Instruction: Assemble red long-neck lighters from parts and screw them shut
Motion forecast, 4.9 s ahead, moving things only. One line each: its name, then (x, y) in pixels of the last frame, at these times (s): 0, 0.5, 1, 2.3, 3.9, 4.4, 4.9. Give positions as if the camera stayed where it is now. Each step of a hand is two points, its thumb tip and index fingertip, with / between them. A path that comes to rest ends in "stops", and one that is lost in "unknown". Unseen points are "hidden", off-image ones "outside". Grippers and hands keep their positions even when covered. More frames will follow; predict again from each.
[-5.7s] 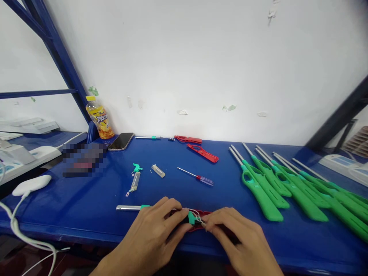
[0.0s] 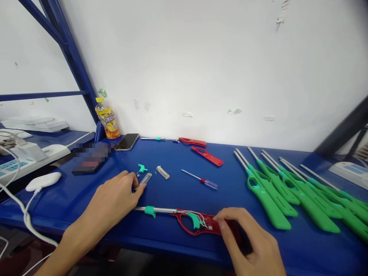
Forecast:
clear plastic fuel tank: (144, 181) (168, 189) (198, 229) (203, 228) (206, 229) hidden hidden
small white valve lever: (133, 194) (133, 194) (133, 194) (133, 194) hidden hidden (178, 205)
left hand: (144, 182)/(136, 191) (160, 192)/(156, 192) (190, 225)/(193, 216) (184, 219)/(193, 227) (149, 183)/(152, 181) (140, 188)/(134, 194) (178, 201)/(177, 206)

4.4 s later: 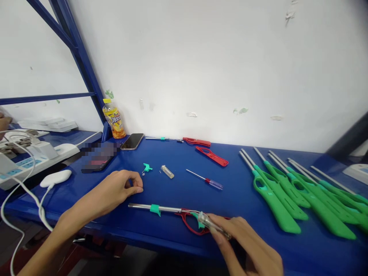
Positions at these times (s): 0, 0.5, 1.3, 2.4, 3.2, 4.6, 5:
clear plastic fuel tank: hidden hidden (203, 230) (198, 234) (193, 237) (231, 228) (226, 230)
small white valve lever: hidden (183, 204) (190, 224) (189, 230) (186, 234) (223, 228) (217, 232)
left hand: (145, 187)/(140, 192) (183, 200)/(182, 205) (193, 218)/(186, 225) (196, 220)/(181, 223) (194, 223)/(172, 227) (188, 212)/(198, 216) (188, 212)/(197, 216)

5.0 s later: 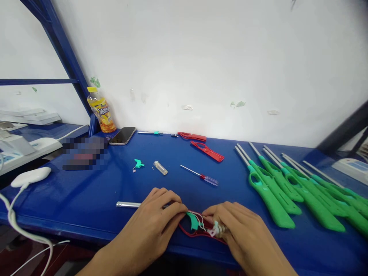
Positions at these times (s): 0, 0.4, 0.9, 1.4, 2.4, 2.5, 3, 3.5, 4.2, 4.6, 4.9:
clear plastic fuel tank: (221, 228) (214, 226) (216, 211) (224, 209) (213, 210) (213, 211) (209, 213) (209, 212) (209, 213) (210, 212) (212, 211)
small white valve lever: (212, 232) (206, 228) (211, 206) (220, 202) (208, 208) (207, 209) (203, 212) (203, 212) (203, 212) (203, 212) (207, 210)
left hand: (181, 211)/(190, 215) (181, 211)/(190, 215) (181, 210)/(189, 216) (182, 211)/(190, 216) (164, 210)/(175, 210) (164, 209)/(173, 212) (162, 207)/(175, 214) (155, 206)/(176, 213) (148, 209)/(176, 214) (171, 215)/(190, 215) (176, 211)/(191, 217)
right hand: (225, 220)/(206, 225) (218, 214)/(203, 219) (214, 207)/(201, 212) (210, 199)/(201, 209) (204, 208)/(197, 214) (203, 209)/(197, 216) (202, 212)/(199, 220) (202, 212)/(199, 219) (203, 212)/(202, 222) (203, 212)/(198, 220) (202, 211)/(196, 217)

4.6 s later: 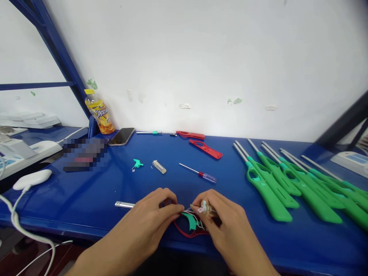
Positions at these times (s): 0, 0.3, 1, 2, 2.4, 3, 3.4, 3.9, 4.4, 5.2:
clear plastic fuel tank: (208, 208) (210, 207) (211, 207) (199, 196) (204, 196) (214, 203) (214, 203) (216, 221) (220, 224) (219, 219)
small white valve lever: (201, 209) (204, 206) (205, 205) (193, 191) (198, 190) (208, 199) (208, 198) (209, 219) (213, 220) (211, 213)
left hand: (170, 212)/(189, 211) (174, 208)/(190, 213) (176, 207)/(185, 216) (175, 209)/(185, 218) (176, 210)/(181, 206) (177, 208)/(184, 212) (178, 207)/(186, 212) (177, 207)/(184, 211) stops
right hand: (201, 208)/(196, 216) (200, 207)/(194, 213) (201, 203)/(195, 211) (187, 195)/(194, 207) (188, 193)/(187, 202) (195, 200)/(192, 207) (193, 203)/(196, 211) (198, 218)/(193, 217) (197, 220)/(194, 215) (195, 217)/(199, 212)

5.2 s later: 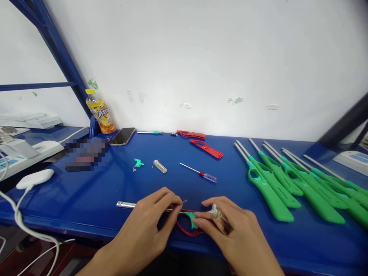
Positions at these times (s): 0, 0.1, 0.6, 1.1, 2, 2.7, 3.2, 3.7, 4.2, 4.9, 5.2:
clear plastic fuel tank: (220, 219) (221, 219) (221, 222) (222, 220) (228, 207) (215, 208) stops
small white valve lever: (212, 212) (212, 212) (213, 215) (214, 215) (223, 198) (200, 205) stops
left hand: (177, 206)/(184, 210) (177, 205)/(183, 210) (177, 204)/(182, 205) (178, 205)/(190, 200) (185, 202)/(199, 199) (188, 204)/(199, 202) (188, 205)/(202, 202) (188, 205)/(199, 205) stops
right hand: (196, 216)/(200, 212) (196, 216)/(200, 212) (196, 218)/(198, 212) (197, 216)/(201, 218) (215, 212)/(216, 213) (209, 208)/(204, 209) (208, 209)/(203, 210) stops

